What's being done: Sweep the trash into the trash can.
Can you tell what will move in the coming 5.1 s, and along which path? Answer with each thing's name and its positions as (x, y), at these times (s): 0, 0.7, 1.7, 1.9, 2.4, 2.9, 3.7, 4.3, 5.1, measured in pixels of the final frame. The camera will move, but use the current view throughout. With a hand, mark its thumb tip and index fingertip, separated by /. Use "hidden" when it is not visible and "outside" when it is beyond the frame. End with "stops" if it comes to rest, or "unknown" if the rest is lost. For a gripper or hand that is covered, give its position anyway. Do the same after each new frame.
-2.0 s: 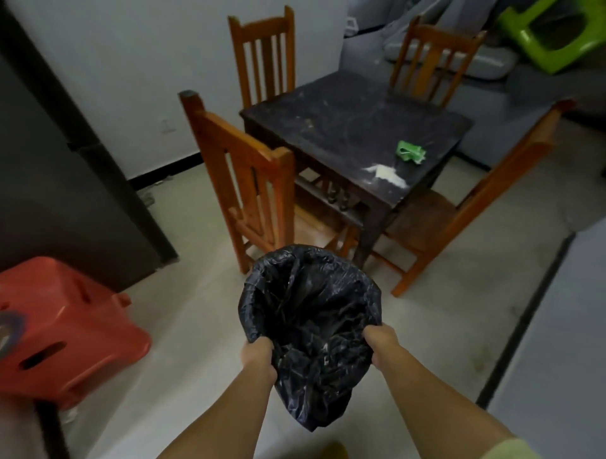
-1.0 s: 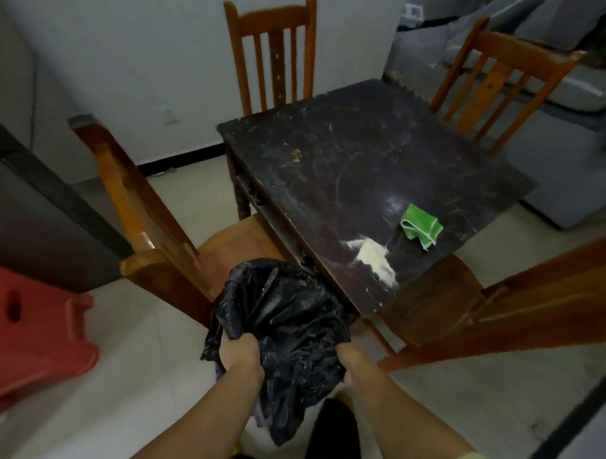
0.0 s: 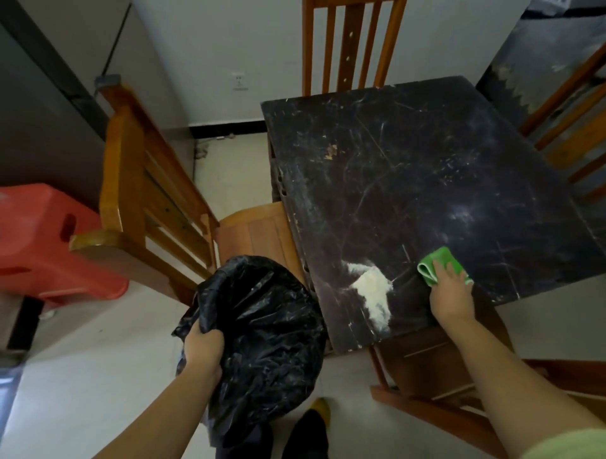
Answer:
trash can with black bag: (260, 339) (255, 329) (260, 336) (257, 331) (249, 335) (254, 343) (257, 345) (257, 344) (260, 337)
green cloth: (441, 265) (243, 349) (340, 274) (245, 346) (245, 351) (357, 297) (437, 239) (350, 272) (363, 230)
white powder: (373, 292) (373, 292) (326, 293) (350, 316) (350, 316) (335, 324) hidden hidden hidden
left hand: (221, 340)/(215, 313) (223, 336)/(221, 311) (222, 325)/(217, 299) (221, 328)/(217, 302) (217, 334)/(216, 308) (228, 341)/(216, 309) (227, 339)/(218, 308) (232, 332)/(222, 306) (230, 330)/(218, 303)
right hand: (440, 288)/(438, 260) (252, 354)/(245, 343) (343, 287)/(334, 275) (256, 352)/(248, 338) (247, 348)/(240, 351) (360, 318)/(350, 293) (443, 254)/(437, 238) (365, 280)/(355, 260) (382, 242)/(370, 220)

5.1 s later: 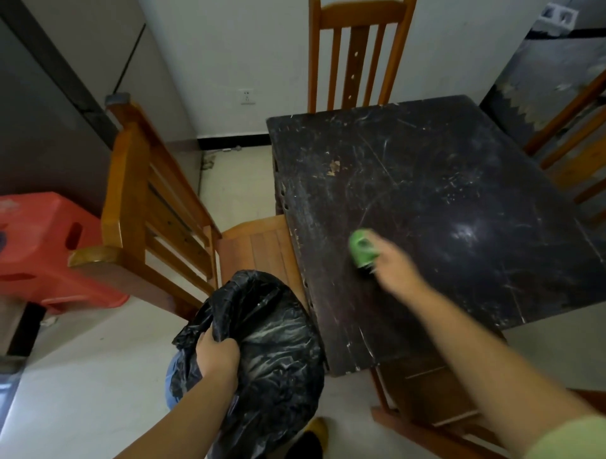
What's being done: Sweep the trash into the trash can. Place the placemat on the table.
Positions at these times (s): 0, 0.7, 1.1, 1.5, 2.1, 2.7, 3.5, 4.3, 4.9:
trash can with black bag: (256, 355) (251, 363) (235, 392) (98, 443) outside outside (32, 335) (29, 340) (29, 340)
green cloth: (363, 249) (263, 330) (235, 353) (110, 392) outside outside (18, 293) outside outside
white powder: hidden (251, 374) (238, 411) outside outside outside (36, 323) hidden hidden
left hand: (225, 346)/(215, 318) (209, 361)/(204, 335) (169, 415)/(172, 383) outside outside outside (30, 360)/(32, 363) outside outside
right hand: (381, 262)/(370, 238) (277, 345)/(261, 334) (241, 353)/(224, 354) (122, 387)/(97, 383) (7, 331)/outside outside (27, 290)/(5, 292) outside outside

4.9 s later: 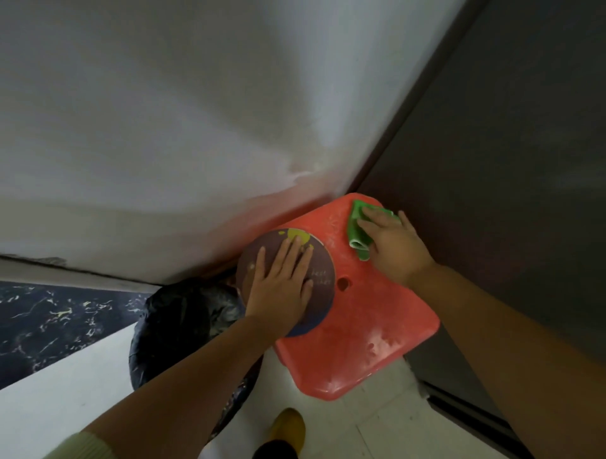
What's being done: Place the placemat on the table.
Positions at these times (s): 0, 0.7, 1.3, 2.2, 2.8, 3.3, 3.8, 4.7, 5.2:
green cloth: (365, 227) (376, 232) stops
purple bear placemat: (287, 279) (294, 281) (262, 424) hidden hidden hidden hidden hidden hidden
left hand: (305, 282)/(305, 248) (282, 281)/(285, 276) outside/(216, 421) unknown
right hand: (367, 245)/(357, 215) (329, 282)/(330, 274) outside/(441, 404) unknown

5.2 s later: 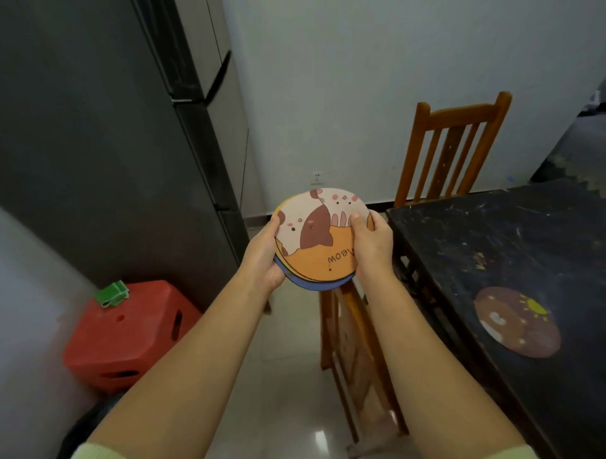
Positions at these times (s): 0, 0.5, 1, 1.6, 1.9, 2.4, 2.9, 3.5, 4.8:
orange cat placemat: (322, 236) (324, 191) (363, 160) (386, 143) (410, 144) (514, 192) (496, 215) stops
yellow rabbit placemat: hidden hidden hidden hidden (382, 136) (469, 150) (485, 155) (492, 119) (583, 97)
blue dog placemat: hidden hidden hidden hidden (377, 148) (449, 158) (464, 160) (465, 124) (549, 93)
left hand: (281, 219)/(300, 219) (286, 173)/(299, 175) (334, 136)/(346, 141) (361, 120)/(371, 122) (383, 120)/(389, 120) (461, 130)/(466, 133) (479, 134)/(484, 138) (482, 98)/(487, 97) (571, 72)/(580, 77)
right hand: (358, 211)/(350, 212) (352, 171)/(345, 171) (389, 145)/(385, 143) (409, 133)/(410, 135) (432, 139)/(432, 141) (534, 190)/(529, 191) (529, 194)/(549, 206) (513, 107)/(523, 110) (597, 92)/(598, 99)

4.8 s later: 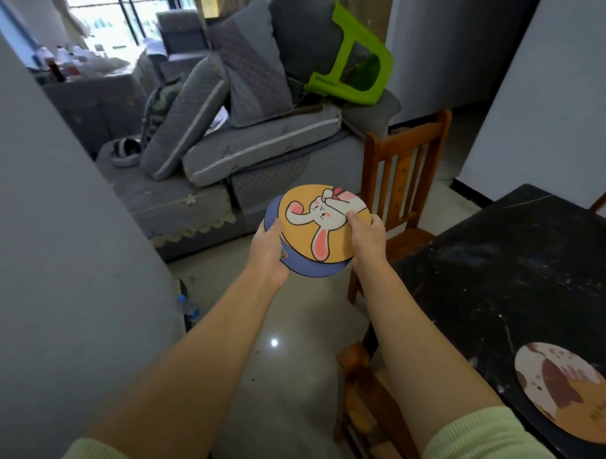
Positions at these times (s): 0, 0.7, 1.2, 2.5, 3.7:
yellow rabbit placemat: (323, 223) (378, 192) (436, 202) (479, 243) (479, 243)
blue dog placemat: (301, 259) (346, 205) (396, 176) (439, 112) (561, 126)
left hand: (282, 219)/(287, 212) (349, 172)/(359, 174) (389, 157)/(395, 158) (437, 97)/(441, 96) (526, 121)/(525, 130)
right hand: (351, 211)/(357, 214) (399, 192)/(400, 190) (454, 203)/(459, 208) (450, 110)/(455, 114) (563, 124)/(568, 134)

